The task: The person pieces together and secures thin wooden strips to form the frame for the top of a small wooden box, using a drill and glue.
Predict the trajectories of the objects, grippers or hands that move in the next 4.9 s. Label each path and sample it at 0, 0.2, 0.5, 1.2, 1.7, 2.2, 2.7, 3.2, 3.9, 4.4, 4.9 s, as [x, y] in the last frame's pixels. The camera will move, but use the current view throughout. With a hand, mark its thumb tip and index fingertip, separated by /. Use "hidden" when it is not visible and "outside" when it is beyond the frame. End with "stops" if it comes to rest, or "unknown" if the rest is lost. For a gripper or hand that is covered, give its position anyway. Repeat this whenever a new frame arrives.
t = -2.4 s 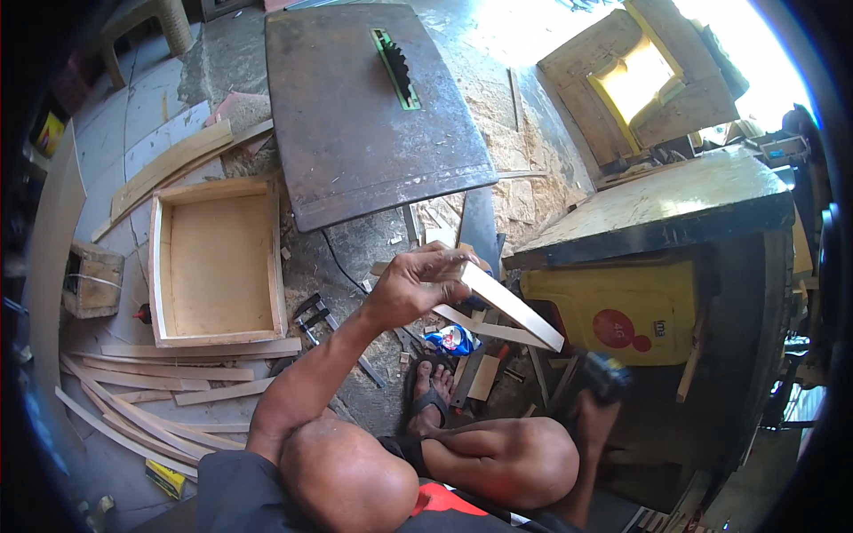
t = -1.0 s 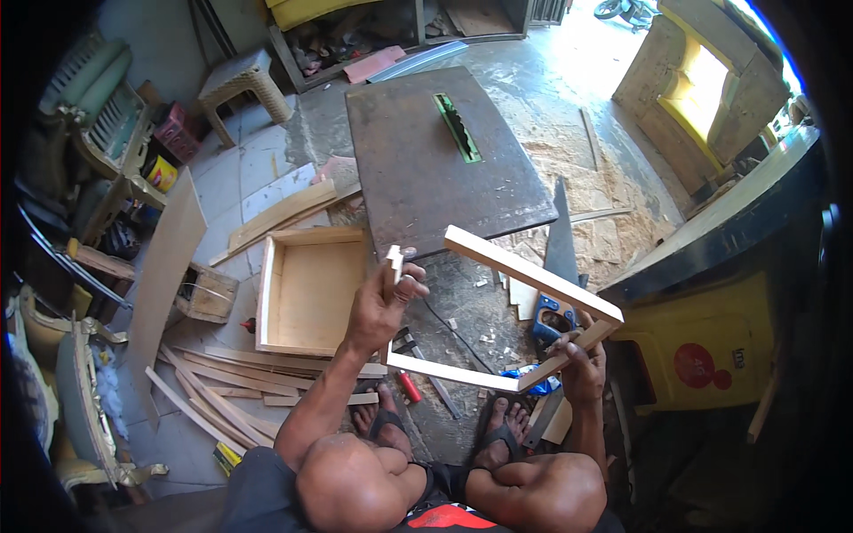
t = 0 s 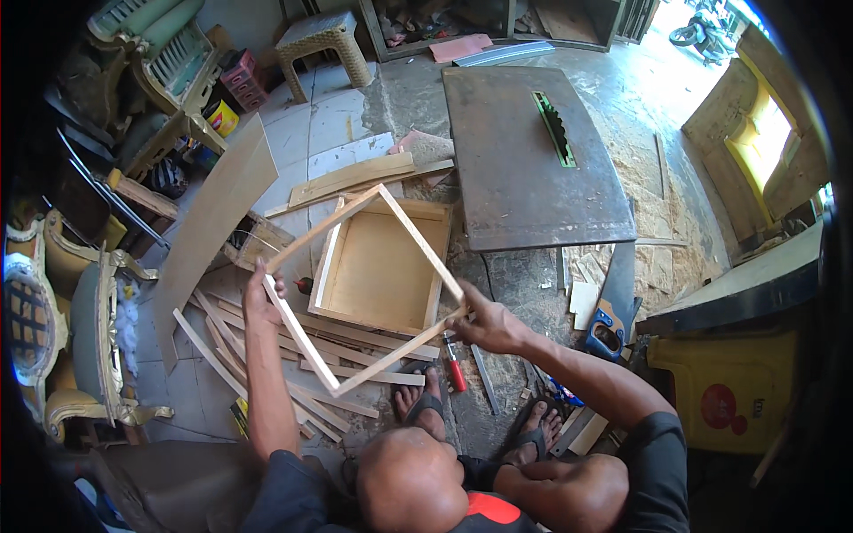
square frame of thin wooden strips: [367, 286] [366, 275] [393, 258] [380, 262] [349, 252] [352, 257] [346, 254] [346, 255] [351, 256] [358, 247] [366, 244]
left hand: [255, 259]/[267, 264] [266, 284]/[282, 285] [295, 289]/[308, 289] [303, 305]/[297, 299] [280, 316]/[275, 307] [277, 314]/[272, 309] [279, 315]/[275, 309] [280, 316]/[274, 309] [281, 318]/[278, 311] [301, 315]/[297, 309] [329, 323]/[316, 305]
right hand: [451, 318]/[458, 278] [447, 282]/[461, 266] [445, 256]/[455, 237] [430, 272]/[442, 260] [396, 250]/[406, 239] [424, 307]/[417, 294] [404, 312]/[406, 301] [401, 314]/[407, 301] [403, 317]/[411, 302] [427, 292]/[432, 280] [446, 272]/[447, 263]

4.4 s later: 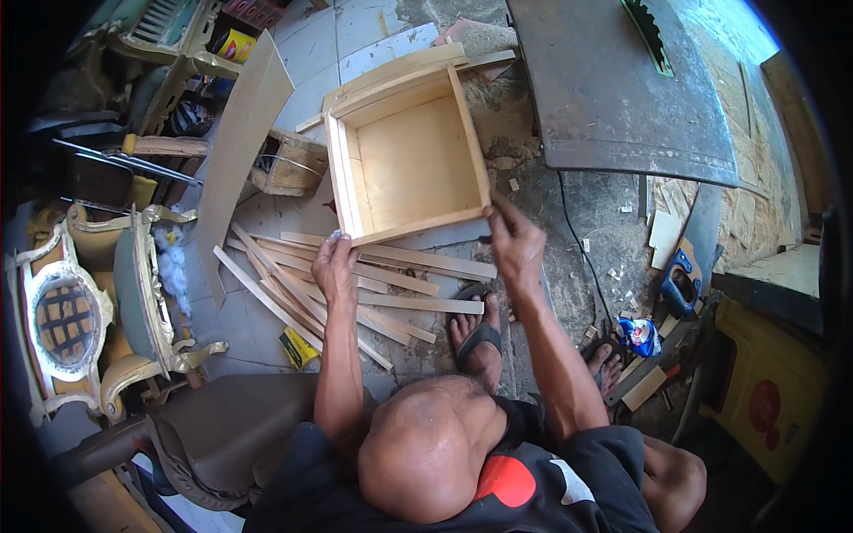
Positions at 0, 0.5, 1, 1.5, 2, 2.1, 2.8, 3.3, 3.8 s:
square frame of thin wooden strips: [405, 155] [415, 152] [414, 151] [414, 151] [416, 151] [415, 151] [414, 148] [409, 151] [377, 179]
small open wooden box: [407, 160] [407, 160] [407, 160] [407, 160] [407, 160] [407, 160] [407, 160] [407, 160] [399, 177]
left hand: [345, 236]/[341, 229] [376, 245]/[360, 225] [371, 248]/[359, 224] [370, 248]/[363, 222] [371, 251]/[366, 223] [370, 250]/[365, 223] [369, 244]/[365, 218] [350, 241]/[349, 219] [304, 247]/[309, 222]
right hand: [491, 210]/[496, 193] [513, 186]/[514, 174] [513, 186]/[515, 175] [512, 186]/[513, 175] [514, 188]/[515, 175] [514, 188]/[516, 176] [512, 188]/[512, 177] [503, 206]/[504, 184] [445, 250]/[441, 237]

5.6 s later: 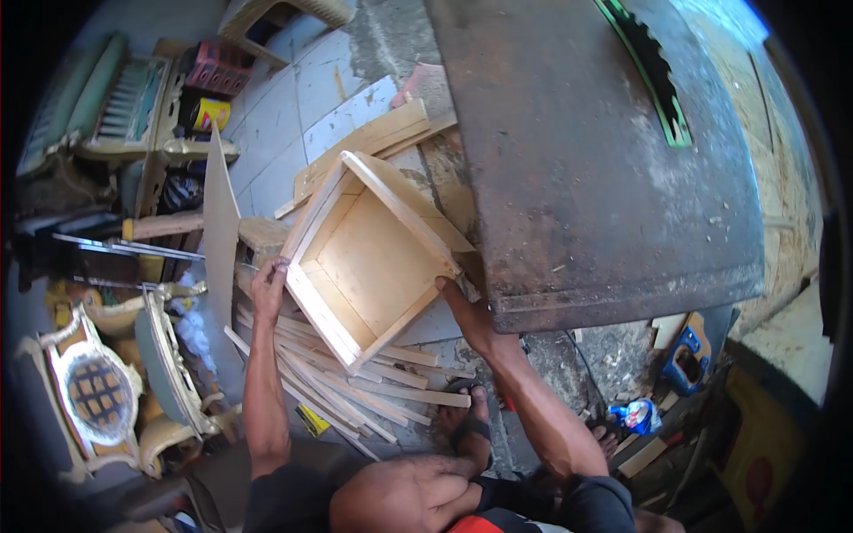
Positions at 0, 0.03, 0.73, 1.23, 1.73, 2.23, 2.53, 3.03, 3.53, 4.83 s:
square frame of thin wooden strips: [365, 259] [364, 259] [343, 257] [352, 260] [354, 260] [357, 260] [355, 262] [360, 264] [360, 279] [329, 328]
left hand: [282, 273]/[282, 260] [283, 270]/[282, 258] [312, 339]/[313, 334] [349, 358]/[344, 353] [355, 358]/[341, 349] [360, 356]/[352, 346] [370, 359]/[348, 344] [375, 363]/[361, 342] [327, 355]/[320, 339] [312, 413]/[309, 413]
right hand: [439, 286]/[456, 259] [440, 286]/[456, 257] [399, 300]/[404, 247] [424, 248]/[413, 218] [429, 245]/[417, 218] [436, 240]/[423, 215] [439, 239]/[424, 213] [448, 235]/[435, 207] [427, 338]/[430, 306] [449, 257]/[429, 230]

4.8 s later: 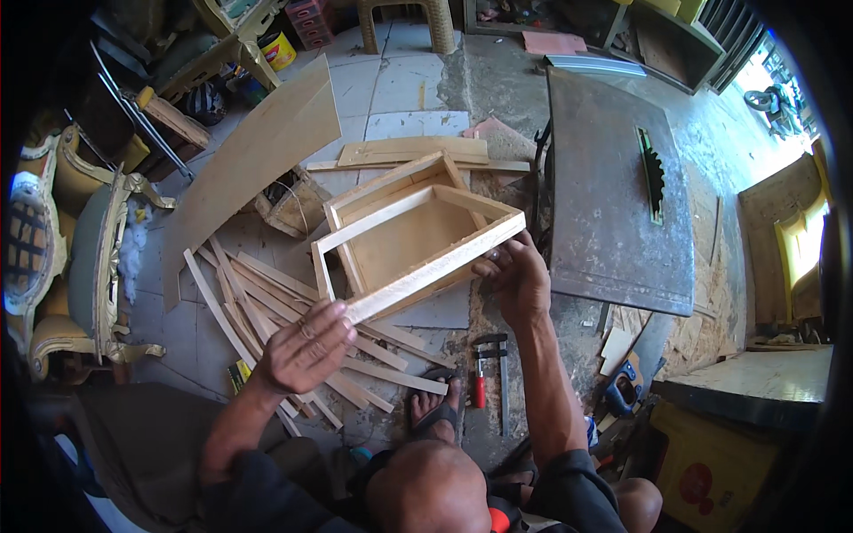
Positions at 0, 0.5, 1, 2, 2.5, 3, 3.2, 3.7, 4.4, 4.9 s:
square frame of thin wooden strips: [411, 253] [398, 227] [409, 230] stops
left hand: [340, 336]/[344, 332] [340, 348]/[343, 345] [367, 334]/[372, 327] [356, 306]/[348, 300] [350, 304]/[345, 300] [348, 301]/[340, 300] [351, 300]/[339, 300] [359, 303]/[349, 302] [366, 319]/[350, 292] [364, 321]/[360, 301]
right hand: [527, 236]/[502, 220] [513, 245]/[513, 235] [495, 253]/[497, 246] [494, 258]/[500, 244] [490, 259]/[497, 245] [491, 278]/[501, 252] stops

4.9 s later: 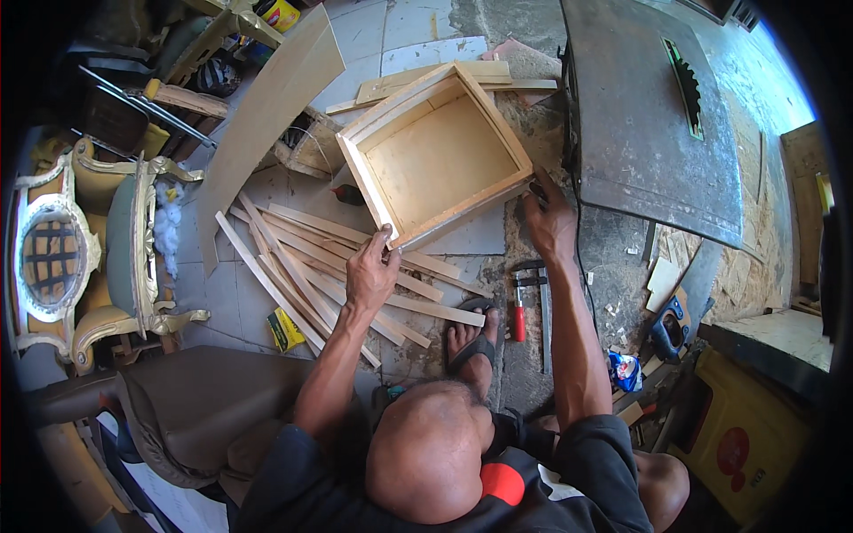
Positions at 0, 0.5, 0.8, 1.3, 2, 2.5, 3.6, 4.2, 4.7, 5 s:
square frame of thin wooden strips: [433, 153] [438, 153] [438, 152] [430, 186] [520, 241] [636, 294] [643, 284] [617, 272] [609, 268] [610, 266]
blue nail gun: hidden hidden hidden hidden hidden [645, 494] [632, 481] [757, 434] [758, 419] [769, 431]
left hand: [397, 250]/[392, 230] [400, 247]/[398, 234] [397, 248]/[395, 234] [423, 278]/[424, 240] [636, 372]/[652, 334] [666, 380]/[683, 354] [662, 371]/[676, 337] [657, 367]/[675, 341] [654, 365]/[674, 341] [657, 376]/[672, 343]
right hand: [531, 194]/[541, 167] [540, 200]/[558, 162] [528, 205]/[543, 167] [543, 198]/[547, 180] [579, 273]/[570, 264] [649, 362]/[649, 358] [595, 478]/[598, 479] [681, 432]/[697, 407] [683, 427]/[699, 409] [691, 424]/[703, 407]

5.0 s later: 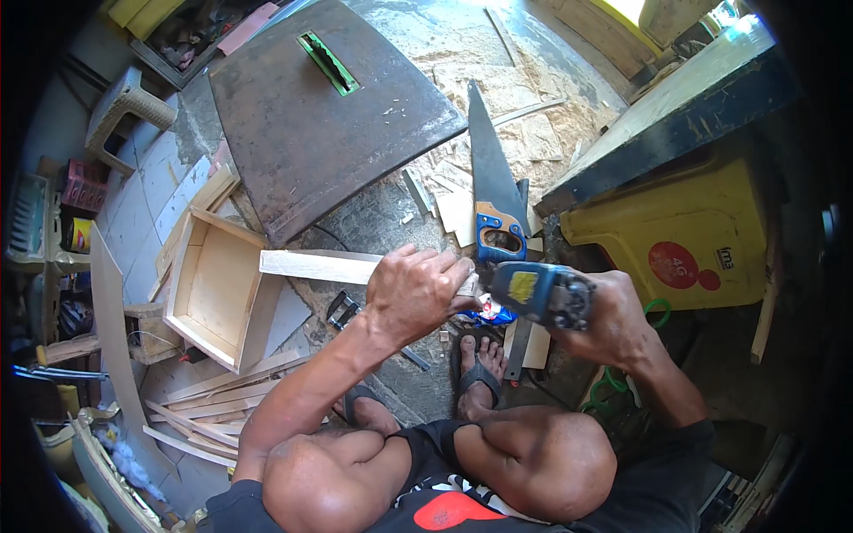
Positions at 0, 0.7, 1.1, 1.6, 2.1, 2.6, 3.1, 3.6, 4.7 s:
square frame of thin wooden strips: [349, 268] [336, 274] [269, 347] [177, 316] [219, 305] [227, 342] [234, 368] stops
metal clamp with red handle: [349, 313] [349, 313] [349, 313] [349, 313] [354, 333] [384, 286] stops
black power cord: [331, 237] [331, 237] [331, 237] [331, 237] [331, 237] [331, 237] [331, 237] [403, 268] [418, 289]
left hand: [477, 307]/[465, 270] [468, 296]/[448, 279] [155, 334]/[191, 324] [190, 394]/[188, 372] [203, 360]/[191, 358] [201, 426]/[192, 425] [207, 379]/[189, 373] [284, 294]/[271, 293] [276, 298]/[265, 310]
right hand: [551, 315]/[550, 290] [570, 381]/[575, 375] [535, 331]/[536, 311] [374, 326]/[355, 303] [394, 340]/[396, 312] [406, 313]/[413, 292] [411, 310]/[414, 289] [468, 323]/[467, 318] [538, 370]/[547, 356]

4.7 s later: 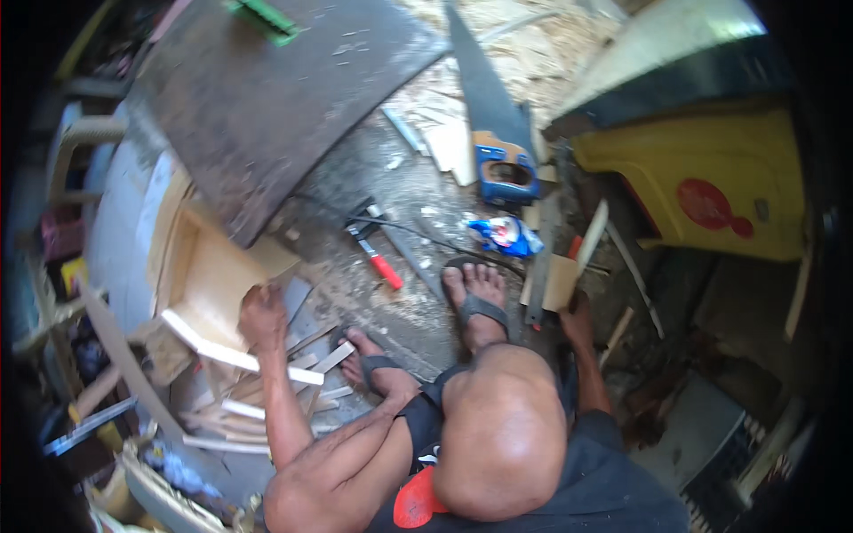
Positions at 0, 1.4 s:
black power cord: [420, 237] [374, 231]
left hand: [268, 283]/[262, 297] [268, 280]/[256, 275]
right hand: [559, 304]/[568, 287] [451, 260]/[454, 241]

